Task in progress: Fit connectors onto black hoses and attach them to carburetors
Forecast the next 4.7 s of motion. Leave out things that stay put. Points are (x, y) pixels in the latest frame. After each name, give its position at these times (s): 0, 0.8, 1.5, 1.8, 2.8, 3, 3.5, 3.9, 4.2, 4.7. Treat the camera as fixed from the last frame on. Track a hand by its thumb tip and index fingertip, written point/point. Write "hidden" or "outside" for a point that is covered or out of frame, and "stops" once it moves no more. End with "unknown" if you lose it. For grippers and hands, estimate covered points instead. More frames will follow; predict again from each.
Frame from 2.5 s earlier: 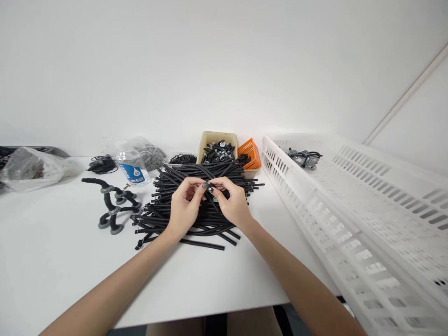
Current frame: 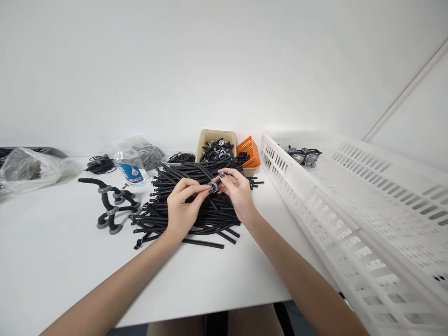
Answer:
left hand: (206, 189)/(210, 187) (207, 188)/(209, 188) (204, 187)/(201, 189) (209, 190)/(207, 190) (215, 194)/(206, 199) (213, 192)/(205, 198) (211, 191)/(205, 195) (210, 187)/(205, 187) (206, 189)/(209, 185) (62, 219)/(38, 213)

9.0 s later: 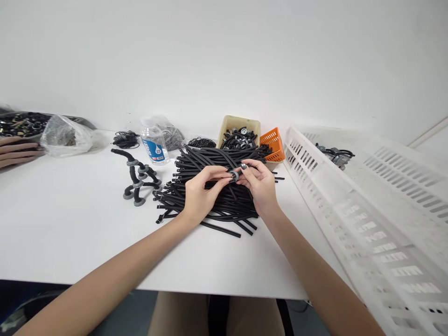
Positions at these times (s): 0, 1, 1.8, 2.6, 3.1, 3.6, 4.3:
left hand: (230, 179)/(227, 173) (233, 176)/(230, 172) (236, 186)/(238, 174) (233, 180)/(232, 179) (237, 179)/(235, 178) (237, 179)/(232, 180) (231, 174)/(226, 175)
right hand: (241, 165)/(243, 163) (243, 165)/(243, 164) (243, 168)/(243, 160) (244, 164)/(249, 156) (239, 169)/(248, 159) (246, 165)/(255, 157) (244, 170)/(236, 166)

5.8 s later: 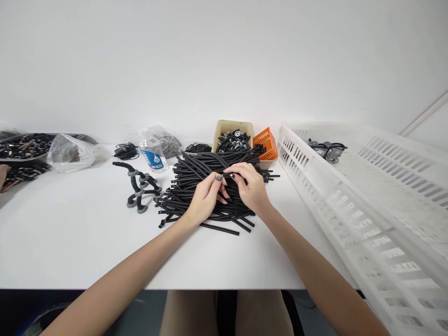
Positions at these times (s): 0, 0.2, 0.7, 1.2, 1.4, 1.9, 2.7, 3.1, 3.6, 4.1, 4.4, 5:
left hand: (225, 177)/(226, 186) (224, 176)/(224, 188) (218, 171)/(217, 189) (214, 169)/(217, 177) (216, 170)/(218, 177) (221, 173)/(219, 185) (220, 172)/(223, 183) (231, 184)/(227, 176) (225, 178)/(219, 170) (222, 176)/(215, 166) (220, 175)/(216, 167) (219, 173)/(214, 167)
right hand: (237, 172)/(225, 174) (236, 173)/(224, 175) (233, 177)/(220, 181) (232, 175)/(226, 173) (232, 175)/(226, 171) (230, 177)/(223, 174) (230, 177)/(224, 170) (235, 172)/(232, 165) (238, 168)/(239, 160) (236, 168)/(236, 164) (235, 169)/(234, 168) (240, 165)/(239, 165)

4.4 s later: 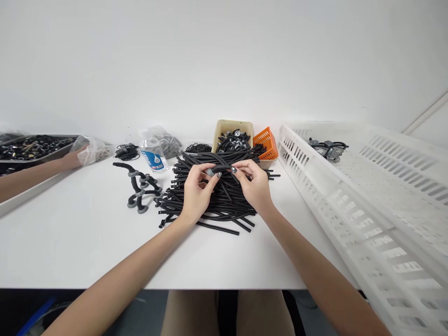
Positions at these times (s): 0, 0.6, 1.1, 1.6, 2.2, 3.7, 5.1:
short black hose with gray round connector: (218, 171) (219, 168) (221, 170) (220, 169) (219, 172) (225, 176) (229, 184)
left hand: (219, 175)/(215, 167) (217, 173)/(214, 167) (220, 174)/(218, 173) (220, 174)/(214, 169) (218, 176)/(217, 169) (225, 178)/(222, 173) (231, 187)/(235, 186)
right hand: (234, 169)/(233, 168) (239, 164)/(238, 164) (237, 166)/(237, 166) (250, 162)/(250, 160) (228, 172)/(230, 173) (236, 169)/(238, 180) (247, 169)/(245, 167)

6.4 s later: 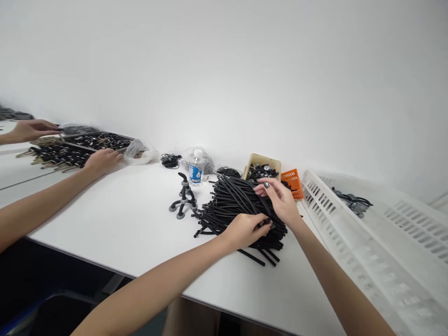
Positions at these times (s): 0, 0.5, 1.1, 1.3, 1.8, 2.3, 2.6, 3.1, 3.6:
short black hose with gray round connector: (267, 221) (263, 208) (255, 214) (255, 215) (259, 215) (260, 215) hidden hidden hidden
left hand: (270, 225)/(270, 225) (260, 209)/(263, 213) (257, 205)/(259, 221) (254, 201)/(259, 212) (259, 206)/(257, 217) (261, 210)/(257, 219) (262, 213)/(254, 222) (260, 212)/(259, 223) (260, 214)/(254, 226)
right hand: (265, 184)/(258, 182) (268, 213)/(262, 210) (257, 214)/(273, 227) (260, 215)/(272, 228) (258, 218)/(271, 228) (262, 216)/(269, 229) (263, 214)/(269, 228) (264, 218)/(272, 233) (266, 215)/(273, 230)

